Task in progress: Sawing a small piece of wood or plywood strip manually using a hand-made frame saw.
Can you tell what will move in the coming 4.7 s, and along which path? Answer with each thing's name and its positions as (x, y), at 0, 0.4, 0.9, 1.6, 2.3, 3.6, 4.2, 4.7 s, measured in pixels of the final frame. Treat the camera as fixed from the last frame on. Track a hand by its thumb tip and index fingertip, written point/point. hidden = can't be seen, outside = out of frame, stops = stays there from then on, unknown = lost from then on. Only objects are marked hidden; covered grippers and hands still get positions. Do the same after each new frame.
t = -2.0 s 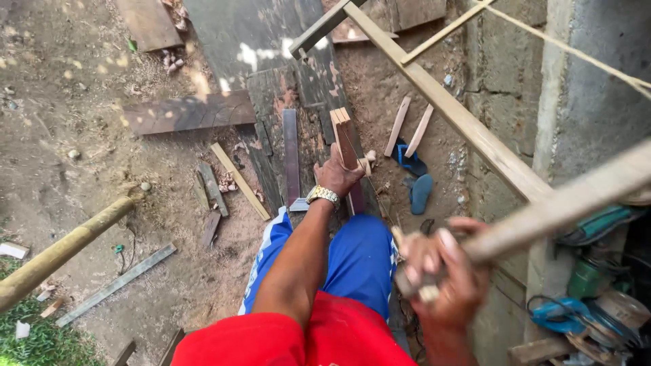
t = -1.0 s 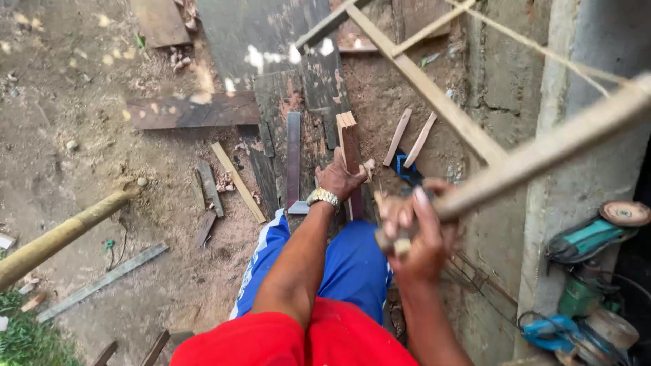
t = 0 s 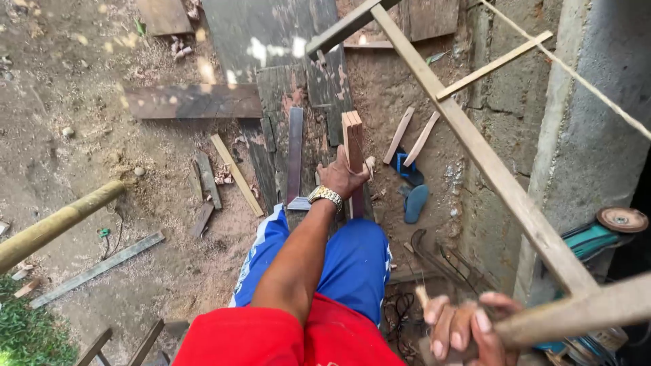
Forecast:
wooden frame saw: (473, 137) (437, 93) (433, 99) (433, 100) (434, 103) (435, 96) (452, 110) (476, 116)
right hand: (484, 322)/(489, 306) (423, 192)/(430, 180) (413, 199)/(420, 191) (420, 213)/(425, 203) (419, 218)/(424, 209) (424, 157)/(428, 149) (480, 218)/(474, 201) (557, 249)/(528, 229)

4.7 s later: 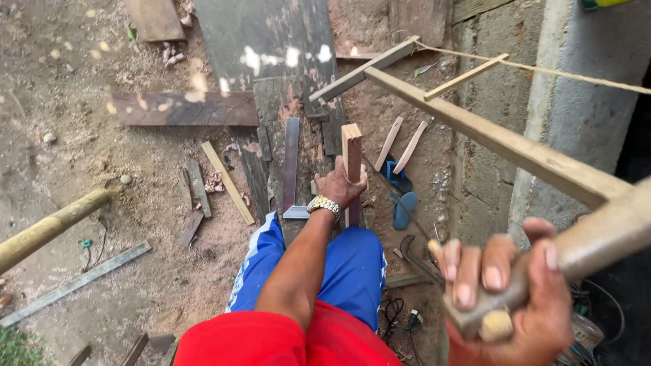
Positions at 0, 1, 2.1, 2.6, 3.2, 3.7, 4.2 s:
wooden frame saw: (483, 130) (445, 114) (472, 133) (437, 105) (433, 99) (448, 125) (462, 144)
right hand: (559, 253)/(531, 234) (450, 214)/(455, 188) (493, 292)/(494, 255) (423, 202)/(435, 178) (419, 194)/(430, 168) (444, 260)/(460, 231) (469, 315)/(463, 303)

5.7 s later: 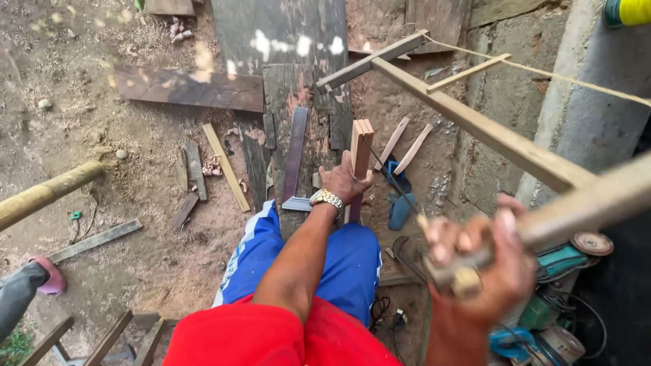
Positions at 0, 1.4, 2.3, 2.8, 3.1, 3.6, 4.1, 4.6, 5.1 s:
wooden frame saw: (478, 124) (459, 122) (457, 113) (447, 102) (477, 132) (458, 117) (446, 95) (435, 91) (449, 106)
right hand: (508, 222)/(501, 202) (443, 229)/(456, 207) (443, 205)/(454, 184) (435, 173)/(439, 156) (495, 268)/(494, 240) (449, 222)/(460, 196) (428, 194)/(441, 171) (418, 175)/(428, 155) (469, 186)/(476, 169)

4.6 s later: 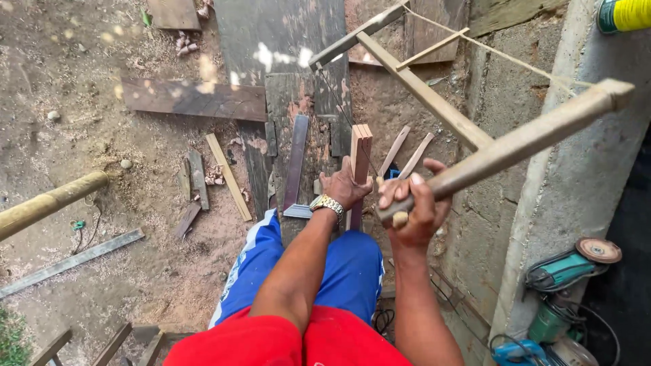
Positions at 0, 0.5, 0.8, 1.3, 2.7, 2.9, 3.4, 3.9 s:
wooden frame saw: (432, 100) (446, 114) (435, 109) (444, 112) (547, 333) (542, 317) (497, 274) (479, 236)
long reddish wood strip: (359, 174) (363, 172) (362, 171) (360, 179) (568, 129) (592, 66) (449, 7) outside
left hand: (371, 183)/(349, 161) (375, 184)/(355, 164) (377, 182)/(352, 153) (373, 183)/(352, 161) outside outside outside outside
right hand: (417, 181)/(427, 162) (467, 192)/(474, 175) (448, 197)/(454, 183) (450, 191)/(462, 179) outside outside outside/(456, 354) (426, 321)/(437, 307)

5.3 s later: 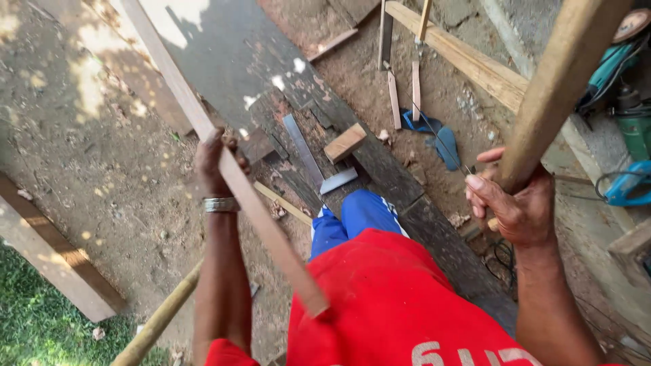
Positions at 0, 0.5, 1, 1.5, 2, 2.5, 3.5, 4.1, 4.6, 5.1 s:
wooden frame saw: (473, 66) (538, 91) (515, 113) (499, 103) (488, 102) (487, 94) (437, 1) (404, 2) outside outside
long reddish wood strip: (219, 153) (213, 69) (277, 112) (317, 109) (320, 119) (343, 116) (372, 130) (376, 132) (374, 133) (367, 134)
left hand: (214, 135)/(223, 130) outside (157, 53)/(183, 33) (333, 114)/(336, 112) (288, 68)/(269, 73) (343, 83)/(317, 88) (386, 115)/(360, 118) (388, 130)/(367, 127) (388, 133)/(366, 133) (368, 119)/(336, 105)
right hand: (475, 181)/(484, 164) (506, 207)/(517, 191) (485, 205)/(495, 190) (486, 205)/(493, 190) (489, 204)/(494, 190) (500, 203)/(505, 187) (491, 153)/(503, 127) (454, 133)/(459, 105) (423, 108)/(430, 86) (416, 89)/(420, 72)

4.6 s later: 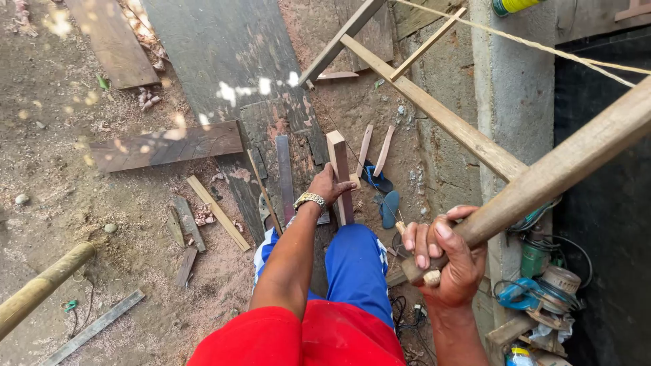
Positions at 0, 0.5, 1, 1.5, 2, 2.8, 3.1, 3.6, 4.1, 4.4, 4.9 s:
wooden frame saw: (448, 120) (439, 110) (446, 102) (443, 100) (448, 108) (430, 100) (440, 101) (425, 96) (431, 99) (448, 105) (431, 98)
left hand: (355, 185)/(332, 173) (345, 168)/(319, 140) (343, 166)/(324, 137) stops
right hand: (443, 228)/(454, 212) (441, 207)/(447, 193) (445, 185)/(452, 171) (443, 185)/(449, 169) (460, 200)/(466, 183) (433, 176)/(440, 162) (447, 184)/(454, 168) (427, 171)/(433, 160) (432, 171)/(439, 160) (458, 196)/(464, 180) (429, 167)/(436, 156)

